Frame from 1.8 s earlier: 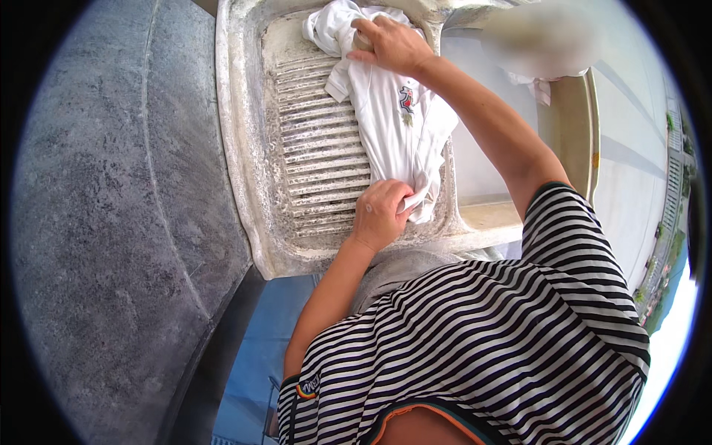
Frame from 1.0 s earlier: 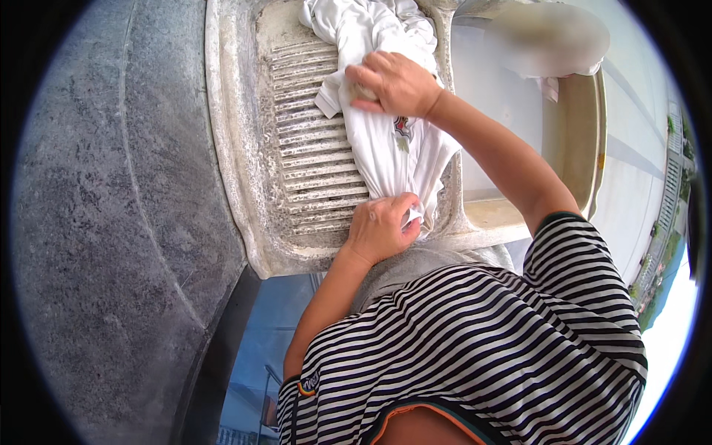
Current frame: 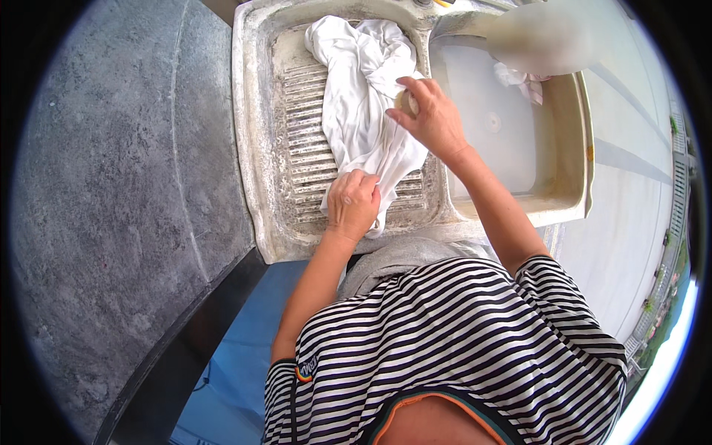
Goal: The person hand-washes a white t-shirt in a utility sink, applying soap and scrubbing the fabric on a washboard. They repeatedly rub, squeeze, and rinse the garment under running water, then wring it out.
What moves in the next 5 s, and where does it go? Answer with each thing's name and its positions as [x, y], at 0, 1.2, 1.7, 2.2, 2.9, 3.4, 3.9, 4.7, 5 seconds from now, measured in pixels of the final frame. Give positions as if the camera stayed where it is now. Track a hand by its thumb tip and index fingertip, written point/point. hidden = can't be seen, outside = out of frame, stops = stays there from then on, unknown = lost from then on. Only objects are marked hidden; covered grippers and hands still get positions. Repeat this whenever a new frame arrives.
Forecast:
white t-shirt: [365, 111] [366, 99] [368, 96] [367, 93] [367, 126] [365, 123] [359, 122] [362, 130] [363, 121]
bar of soap: [407, 103] [379, 160] [377, 173] [365, 173] [308, 73] [361, 51] [373, 93] [322, 65] [321, 68]
left hand: [375, 188]/[375, 182] [387, 198]/[375, 208] [386, 195]/[375, 204] [388, 193]/[376, 203] [391, 196]/[377, 204] [322, 126]/[306, 110] [368, 178]/[365, 169] [385, 196]/[382, 192] [375, 164]/[365, 146]
right hand: [388, 113]/[401, 81] [372, 177]/[364, 141] [369, 181]/[363, 144] [359, 186]/[350, 154] [300, 85]/[314, 64] [348, 63]/[364, 41] [357, 108]/[365, 74] [313, 87]/[327, 66] [312, 85]/[319, 56]

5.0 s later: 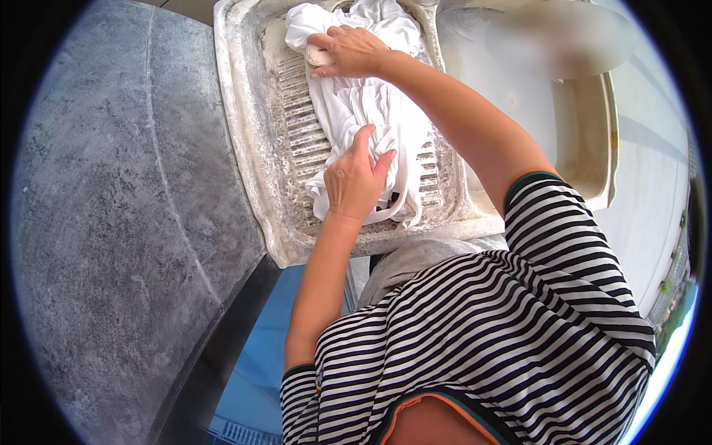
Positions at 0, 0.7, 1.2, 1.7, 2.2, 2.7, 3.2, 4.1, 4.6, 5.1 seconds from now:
white t-shirt: [369, 111] [366, 83] [366, 96] [368, 99] [347, 115] [356, 108] [358, 99] [341, 114] [355, 138] [353, 135]
bar of soap: [318, 56] [344, 122] [352, 144] [367, 168] [376, 60] [382, 158] [391, 172] [369, 64] [315, 48] [299, 54]
left hand: [386, 158]/[374, 139] [390, 179]/[383, 168] [391, 181]/[391, 163] [395, 179]/[390, 165] [281, 186]/[255, 176] [411, 204]/[410, 192] [408, 207]/[406, 201] [396, 157]/[399, 152] [417, 201]/[419, 199] [417, 203]/[429, 188]
right hand: [311, 75]/[315, 42] [337, 142]/[320, 112] [340, 160]/[325, 127] [349, 169]/[337, 134] [357, 64]/[362, 34] [369, 166]/[358, 129] [377, 170]/[364, 139] [363, 85]/[359, 52] [309, 71]/[305, 41] [294, 78]/[288, 49]

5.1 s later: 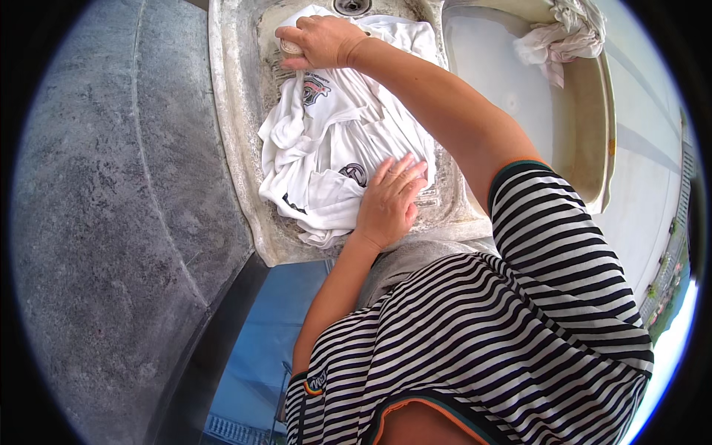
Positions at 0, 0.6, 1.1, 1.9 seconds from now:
bar of soap: [290, 47] [266, 34] [258, 25] [314, 23]
left hand: [410, 202]/[422, 187] [420, 188]/[420, 169] [413, 175]/[412, 162] [418, 199]/[429, 187]
right hand: [284, 72]/[279, 42] [269, 63]/[264, 44] [251, 45]/[252, 13] [300, 46]/[317, 18]

